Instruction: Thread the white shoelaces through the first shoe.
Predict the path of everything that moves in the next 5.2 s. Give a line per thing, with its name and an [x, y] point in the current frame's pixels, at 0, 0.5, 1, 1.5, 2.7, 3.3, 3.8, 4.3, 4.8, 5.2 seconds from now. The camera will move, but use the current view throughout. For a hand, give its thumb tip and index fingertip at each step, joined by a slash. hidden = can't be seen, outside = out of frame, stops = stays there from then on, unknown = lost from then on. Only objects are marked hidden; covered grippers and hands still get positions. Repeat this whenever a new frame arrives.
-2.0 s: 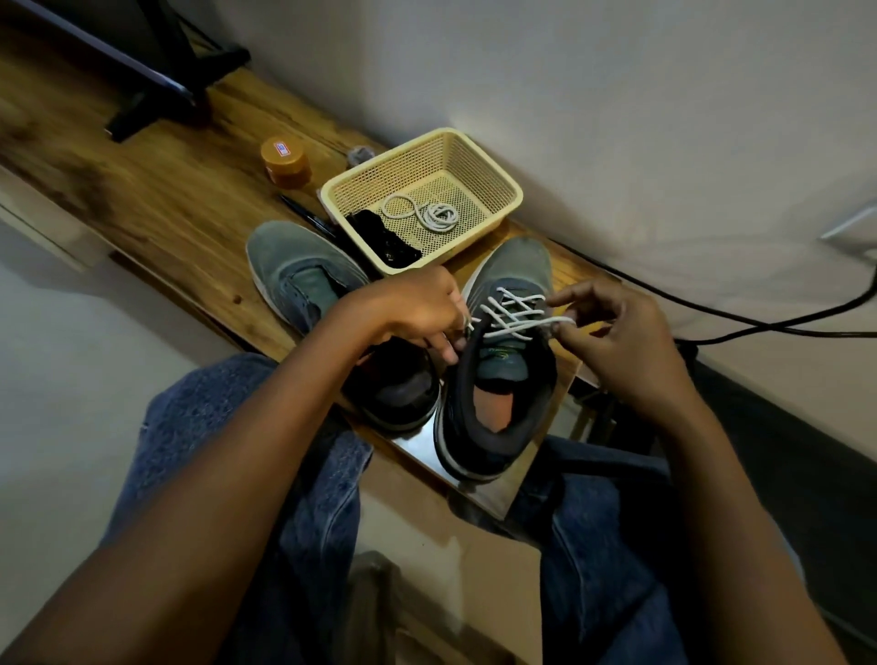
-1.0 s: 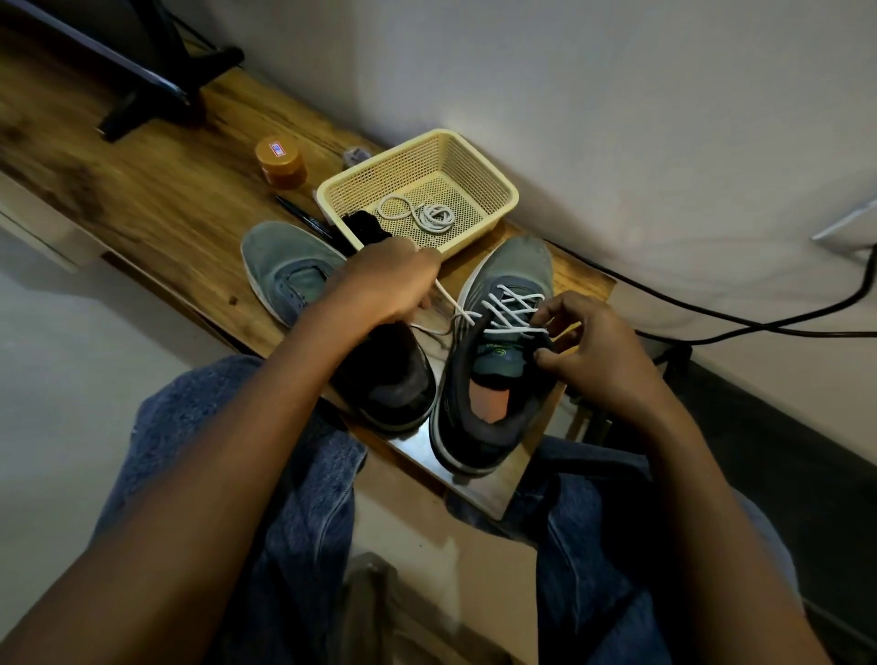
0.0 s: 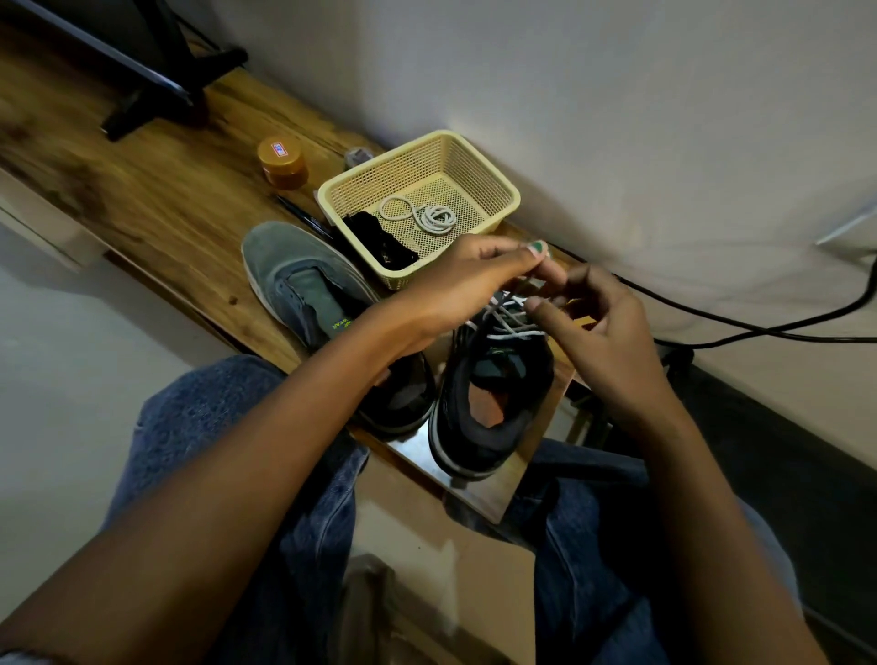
gray sneaker: [493, 362] [494, 364] [510, 373] [518, 386] [522, 378] [516, 369] [510, 369] [516, 379] [510, 369] [513, 357]
white shoelace: [508, 317] [519, 318] [541, 317] [541, 318] [541, 310] [540, 330] [532, 324] [525, 326] [522, 322] [517, 325]
left hand: [535, 249]/[558, 276] [543, 264]/[556, 230] [540, 328]/[538, 333] [546, 337]/[544, 336] [557, 337]/[552, 334] [563, 348]/[545, 320] [554, 344]/[533, 304] [531, 368]/[520, 289] [521, 361]/[500, 289] [523, 376]/[499, 275]
right hand: [531, 295]/[537, 287] [539, 318]/[548, 329] [548, 350]/[553, 358] [556, 352]/[557, 355] [564, 344]/[558, 354] [567, 344]/[562, 350] [566, 349]/[564, 352] [623, 324]/[612, 320] [593, 281]/[584, 284] [508, 304]/[522, 311]

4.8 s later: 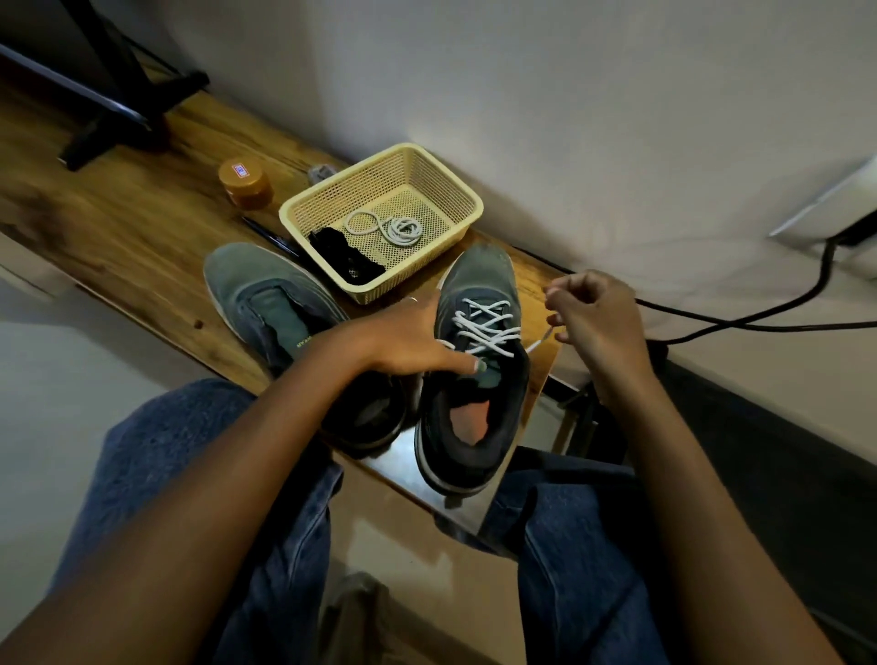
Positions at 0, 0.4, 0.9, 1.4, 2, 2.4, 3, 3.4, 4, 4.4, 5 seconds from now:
left hand: [485, 369]/[464, 297] [489, 383]/[463, 283] [493, 379]/[465, 291] [480, 312]/[470, 303] [468, 308]/[453, 322] [460, 305]/[436, 322] [459, 294]/[451, 315] [467, 316]/[465, 320] [462, 323]/[469, 318] [459, 316]/[467, 319] [474, 320]/[463, 328]
right hand: [552, 284]/[542, 288] [472, 311]/[487, 318] [493, 299]/[495, 310] [522, 310]/[519, 307] [517, 317]/[516, 316] [513, 316]/[514, 316] [516, 307]/[518, 307] [498, 312]/[499, 321] [518, 324]/[521, 326] [530, 309]/[534, 317] [497, 313]/[518, 344]

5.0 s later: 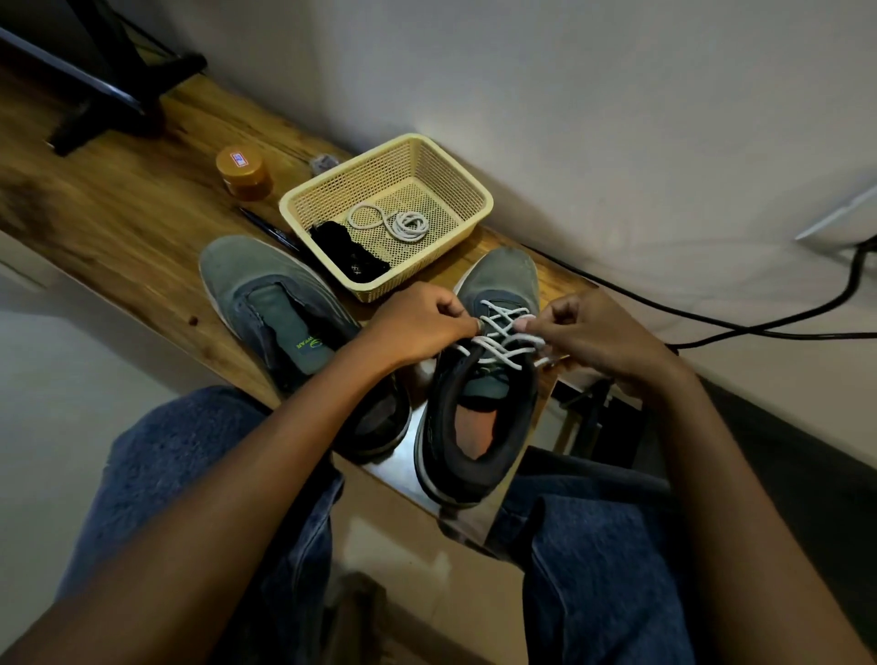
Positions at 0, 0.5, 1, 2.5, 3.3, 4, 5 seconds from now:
left hand: [484, 323]/[473, 332] [471, 310]/[458, 327] [477, 327]/[469, 334] [486, 366]/[486, 315] [478, 361]/[477, 322] [476, 364]/[462, 342] [489, 335]/[494, 335]
right hand: [510, 317]/[530, 350] [531, 345]/[533, 351] [533, 347]/[535, 353] [537, 347]/[536, 359] [536, 347]/[529, 349] [530, 357]/[520, 345] [582, 335]/[565, 331]

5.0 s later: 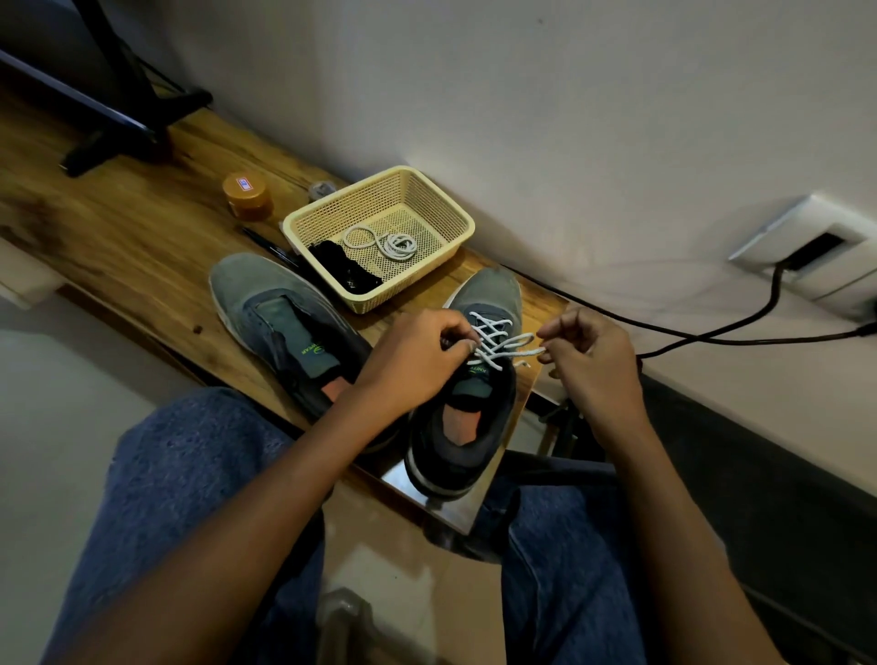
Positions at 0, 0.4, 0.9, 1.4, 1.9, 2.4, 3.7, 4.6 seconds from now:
left hand: [473, 338]/[477, 339] [479, 337]/[486, 332] [470, 372]/[453, 324] [467, 373]/[453, 327] [469, 374]/[455, 336] [462, 374]/[455, 333] [436, 342]/[433, 345] [441, 338]/[428, 338]
right hand: [553, 338]/[538, 333] [482, 343]/[487, 341] [474, 342]/[472, 348] [466, 339]/[489, 355] [527, 308]/[507, 332] [455, 336]/[461, 347] [559, 357]/[558, 365] [546, 360]/[546, 362]

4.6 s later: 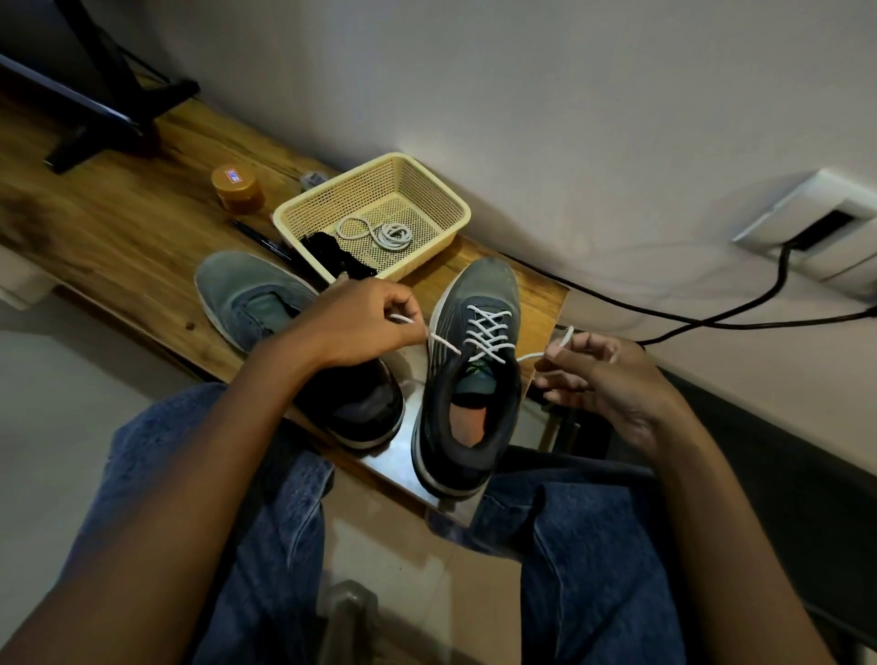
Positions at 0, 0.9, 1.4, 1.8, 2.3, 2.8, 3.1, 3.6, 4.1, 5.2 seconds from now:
white shoelace: [486, 336] [487, 336] [490, 336] [489, 335] [490, 340] [507, 318] [511, 316] [494, 338] [492, 339] [501, 330]
left hand: [436, 329]/[423, 329] [466, 333]/[449, 347] [467, 331]/[449, 353] [456, 249]/[453, 290] [522, 276]/[516, 299] [522, 345]/[534, 333] [520, 328]/[524, 322] [535, 292]/[549, 271] [537, 289]/[546, 260] [501, 361]/[503, 350]
right hand: [545, 349]/[545, 351] [515, 356]/[526, 360] [524, 352]/[528, 355] [587, 281]/[581, 283] [502, 305]/[498, 279] [531, 282]/[526, 272] [541, 278]/[547, 261] [540, 260]/[545, 241] [532, 252]/[563, 216] [567, 299]/[563, 300]

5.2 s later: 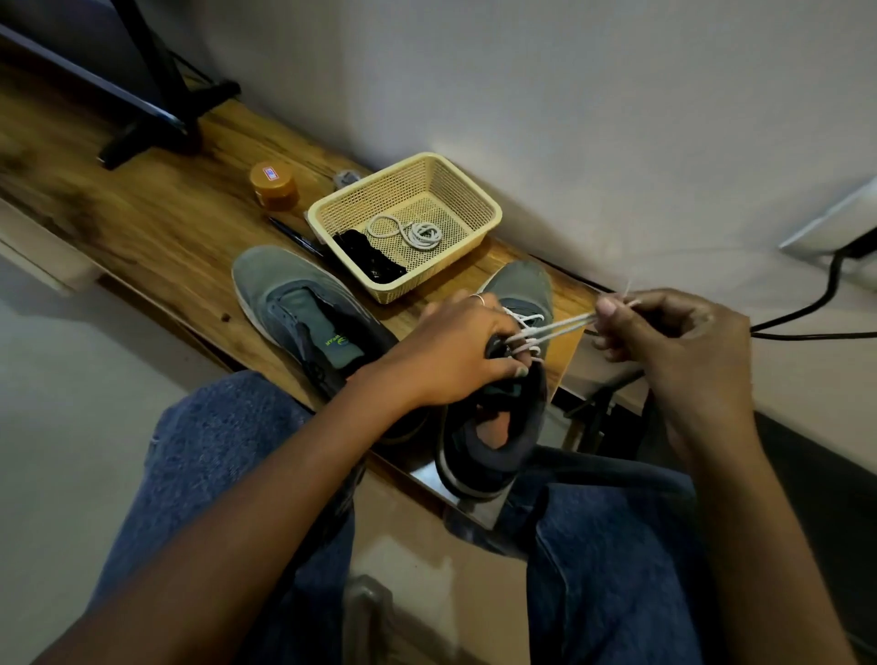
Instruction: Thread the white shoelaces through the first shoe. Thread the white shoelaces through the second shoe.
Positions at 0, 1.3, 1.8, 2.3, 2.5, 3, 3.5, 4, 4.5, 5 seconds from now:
gray sneaker: [497, 387] [505, 383] [512, 384] [512, 250] [399, 182] [199, 210] [261, 299] [313, 339] [319, 333] [319, 333]
gray sneaker: [329, 340] [329, 340] [329, 340] [329, 340] [329, 340] [348, 354] [462, 442] [491, 391] [486, 387] [486, 387]
white shoelace: [534, 332] [518, 344] [519, 341] [524, 227] [394, 163] [141, 163] [241, 253] [302, 301] stops
left hand: [532, 363]/[534, 352] [511, 373]/[483, 347] [518, 389]/[491, 325] [520, 277]/[461, 239] [373, 226]/[357, 200] [137, 222]/[171, 241] [212, 283]/[219, 310] [314, 335]/[300, 333] [375, 266]/[353, 218] [428, 266]/[408, 245]
right hand: [604, 302]/[599, 304] [503, 369]/[542, 348] [549, 377]/[539, 362] [552, 276]/[556, 226] [517, 230]/[483, 233] [385, 362]/[395, 346] [508, 472]/[520, 428] [509, 437]/[530, 392] [501, 303]/[503, 306] [415, 235]/[421, 224]

